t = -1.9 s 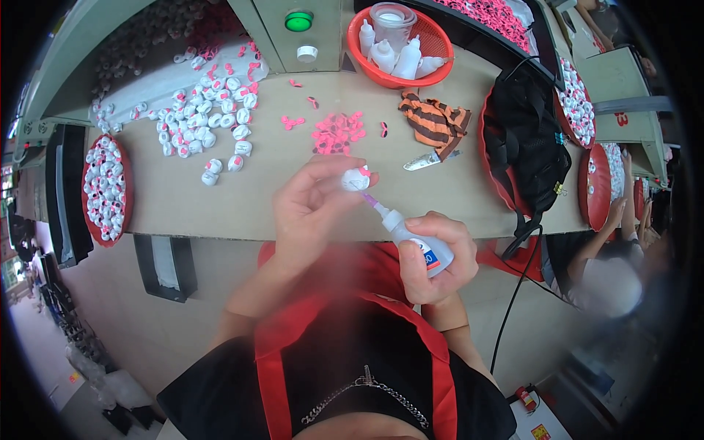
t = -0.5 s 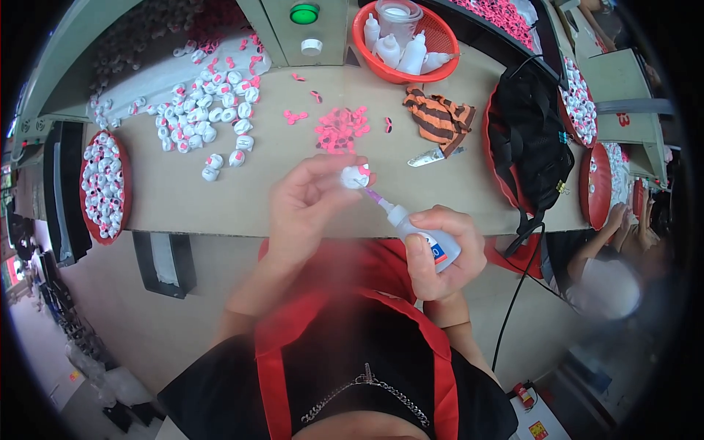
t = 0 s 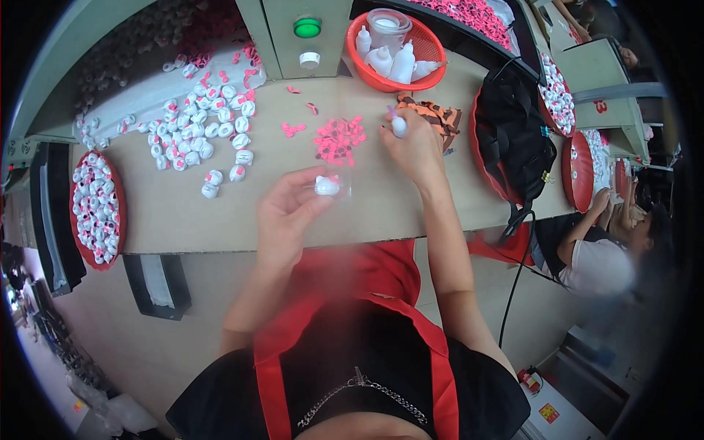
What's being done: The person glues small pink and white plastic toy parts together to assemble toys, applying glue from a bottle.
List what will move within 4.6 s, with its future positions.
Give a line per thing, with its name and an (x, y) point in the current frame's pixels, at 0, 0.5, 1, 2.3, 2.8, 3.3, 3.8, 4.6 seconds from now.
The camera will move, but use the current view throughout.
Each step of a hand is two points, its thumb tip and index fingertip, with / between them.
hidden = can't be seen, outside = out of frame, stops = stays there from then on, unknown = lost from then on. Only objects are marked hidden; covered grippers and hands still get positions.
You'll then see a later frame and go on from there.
glue bottle with purple nozzle: (398, 125) (420, 191) (414, 190) (406, 190) (403, 210) (406, 193) (388, 185) (356, 178)
orange and brown striped cloth: (437, 119) (437, 119) (437, 119) (364, 144) (419, 128) stops
white toy head with pink bow: (327, 185) (361, 181) (366, 185) (345, 198) (364, 177) (364, 198) (345, 192) hidden
small pink plastic part: (379, 160) (369, 192) hidden hidden hidden hidden hidden hidden
left hand: (328, 200)/(323, 169) (360, 196)/(355, 167) (360, 196)/(361, 169) (357, 183)/(357, 162) (347, 192)/(356, 167) (361, 209)/(357, 188) (340, 201)/(336, 182) (222, 188)/(209, 168)
right hand: (389, 132)/(394, 119) (376, 194)/(380, 186) (371, 193)/(386, 191) (379, 185)/(384, 173) (364, 199)/(366, 183) (366, 201)/(369, 187) (349, 194)/(348, 183) (320, 181)/(323, 176)

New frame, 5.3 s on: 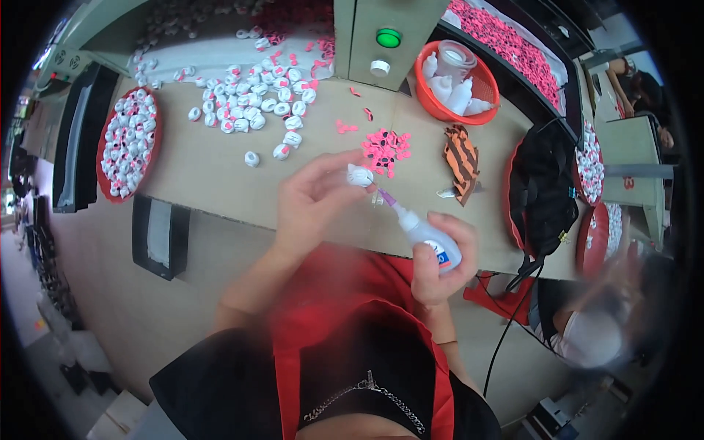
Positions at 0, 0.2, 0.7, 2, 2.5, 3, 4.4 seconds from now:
glue bottle with purple nozzle: (431, 241) (428, 255) (424, 252) (432, 253) (426, 215) (415, 178) (433, 206)
white toy head with pink bow: (360, 175) (367, 183) (367, 185) (370, 182) (346, 169) (346, 168) (389, 187)
small pink plastic part: hidden hidden hidden hidden hidden (398, 169) (389, 197)
left hand: (356, 190)/(358, 154) (362, 197)/(362, 157) (361, 200)/(367, 165) (366, 197)/(372, 165) (345, 184)/(347, 152) (344, 181)/(343, 153) (375, 204)/(383, 176)
right hand: (421, 231)/(436, 207) (412, 252)/(426, 230) (408, 241)/(418, 229) (417, 244)/(427, 231) (419, 214)/(419, 202) (399, 173)/(404, 165) (392, 202)/(400, 197)

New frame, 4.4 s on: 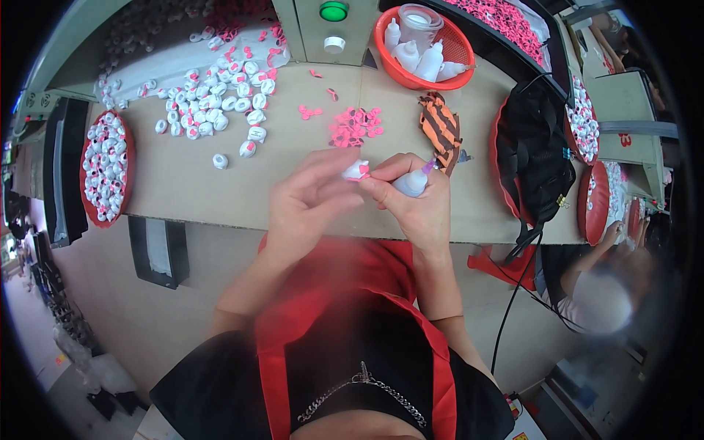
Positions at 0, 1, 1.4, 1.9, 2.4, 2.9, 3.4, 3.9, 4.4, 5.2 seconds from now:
glue bottle with purple nozzle: (411, 184) (403, 189) (406, 189) (419, 195) (378, 179) (362, 176) (449, 196) (424, 234) (415, 229) (423, 230)
white toy head with pink bow: (355, 170) (355, 176) (356, 178) (367, 193) (333, 178) (287, 180) (243, 184) (204, 188) stops
white toy head with pink bow: (220, 161) (220, 161) (220, 161) (220, 161) (220, 161) (223, 161) (353, 163) stops
left hand: (347, 189)/(352, 158) (350, 185)/(355, 164) (350, 184)/(355, 164) (361, 202)/(361, 178) (315, 183)/(314, 169) (214, 162)/(209, 146) (340, 168)/(359, 145) (351, 180)/(346, 142) stops
right hand: (365, 184)/(374, 177) (365, 191)/(370, 175) (368, 190)/(372, 173) (373, 201)/(381, 185) (337, 185)/(341, 179) (338, 181)/(350, 154) (434, 200)/(447, 172) (409, 223)/(423, 204) (399, 221)/(410, 205) (405, 222)/(418, 206)

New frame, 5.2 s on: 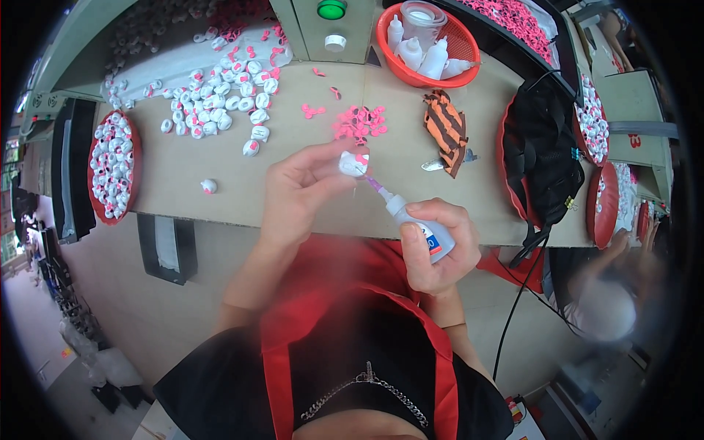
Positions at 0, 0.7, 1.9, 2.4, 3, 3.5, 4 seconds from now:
glue bottle with purple nozzle: (424, 231) (418, 202) (413, 152) (407, 175) (403, 187) (393, 193) (388, 184)
white toy head with pink bow: (353, 163) (332, 156) (330, 161) (355, 172) (356, 177) (356, 177) (343, 186)
small pink plastic part: hidden hidden (374, 144) (357, 184) (361, 179) (357, 181) hidden
left hand: (349, 179)/(351, 145) (328, 171)/(326, 135) (329, 174)/(325, 145) (347, 190)/(352, 162) (350, 188)/(356, 162) (338, 175)/(340, 148) (337, 196)/(337, 179)
right hand: (406, 222)/(418, 206) (402, 202)/(407, 188) (377, 153)/(380, 142) (364, 184)/(374, 177) (366, 188)/(373, 175) (355, 189)/(359, 167) (349, 196)/(353, 176)

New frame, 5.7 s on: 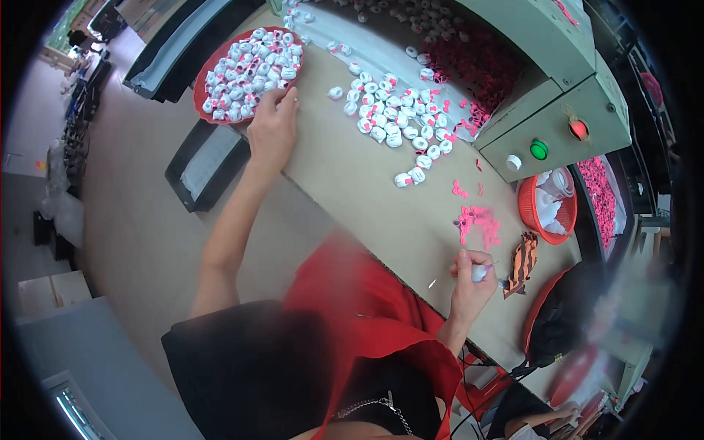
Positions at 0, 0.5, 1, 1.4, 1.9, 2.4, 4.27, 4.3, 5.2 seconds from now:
glue bottle with purple nozzle: (480, 273) (480, 274) (478, 274) (482, 276) (479, 275) (474, 280) (474, 280) (473, 277) (455, 290)
orange and brown striped cloth: (523, 263) (523, 263) (523, 263) (523, 263) (523, 263) (523, 263) (523, 263) (523, 263) (535, 292)
left hand: (298, 107)/(296, 92) (294, 119)/(293, 105) (292, 112)/(293, 101) (258, 59)/(259, 48) (235, 60)/(239, 44) (325, 99)/(333, 84) (482, 254)/(489, 245) (484, 256)/(490, 250) (476, 281)/(463, 290)
right hand: (464, 249)/(464, 256) (463, 252)/(464, 258) (461, 253)/(463, 258) (465, 255)/(466, 259) (460, 255)/(462, 260) (457, 271)/(477, 258) (472, 284)/(484, 272) (471, 284)/(483, 273) (541, 295)/(538, 289)

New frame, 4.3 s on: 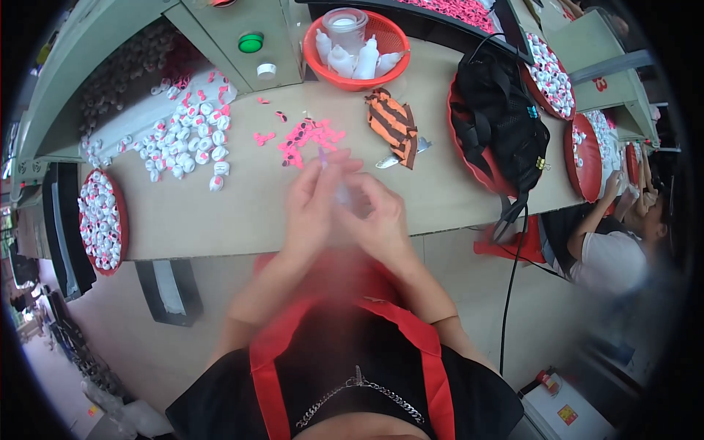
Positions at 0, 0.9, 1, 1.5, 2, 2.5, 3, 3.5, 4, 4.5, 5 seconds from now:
glue bottle with purple nozzle: (341, 192) (340, 218) (331, 220) (349, 176) (360, 177) (402, 238) (390, 234) (395, 233) (400, 231) (380, 213) (359, 141)
orange and brown striped cloth: (393, 125) (416, 143) (433, 128) (395, 116) stops
white toy head with pink bow: (217, 183) (217, 183) (217, 183) (217, 183) (261, 183) (316, 167) (316, 174) (319, 172) (319, 173) (299, 170) (293, 180)
left hand: (327, 167)/(337, 152) (347, 193)/(353, 208) (340, 191)/(347, 207) (266, 179)/(255, 158) (256, 189)/(252, 165) (322, 183)/(309, 152) (319, 189)/(311, 161) (316, 186)/(307, 159) (318, 192)/(309, 158) (299, 185)/(290, 158) (293, 194)/(286, 170)
right hand: (345, 200)/(351, 178) (432, 138)/(425, 135) (440, 123)/(439, 115) (337, 192)/(339, 171) (351, 188)/(355, 163) (386, 237)/(399, 207) (374, 226)/(380, 210) (377, 226)/(383, 210) (383, 223)/(390, 207) (369, 209)/(374, 188) (348, 144)/(359, 136)

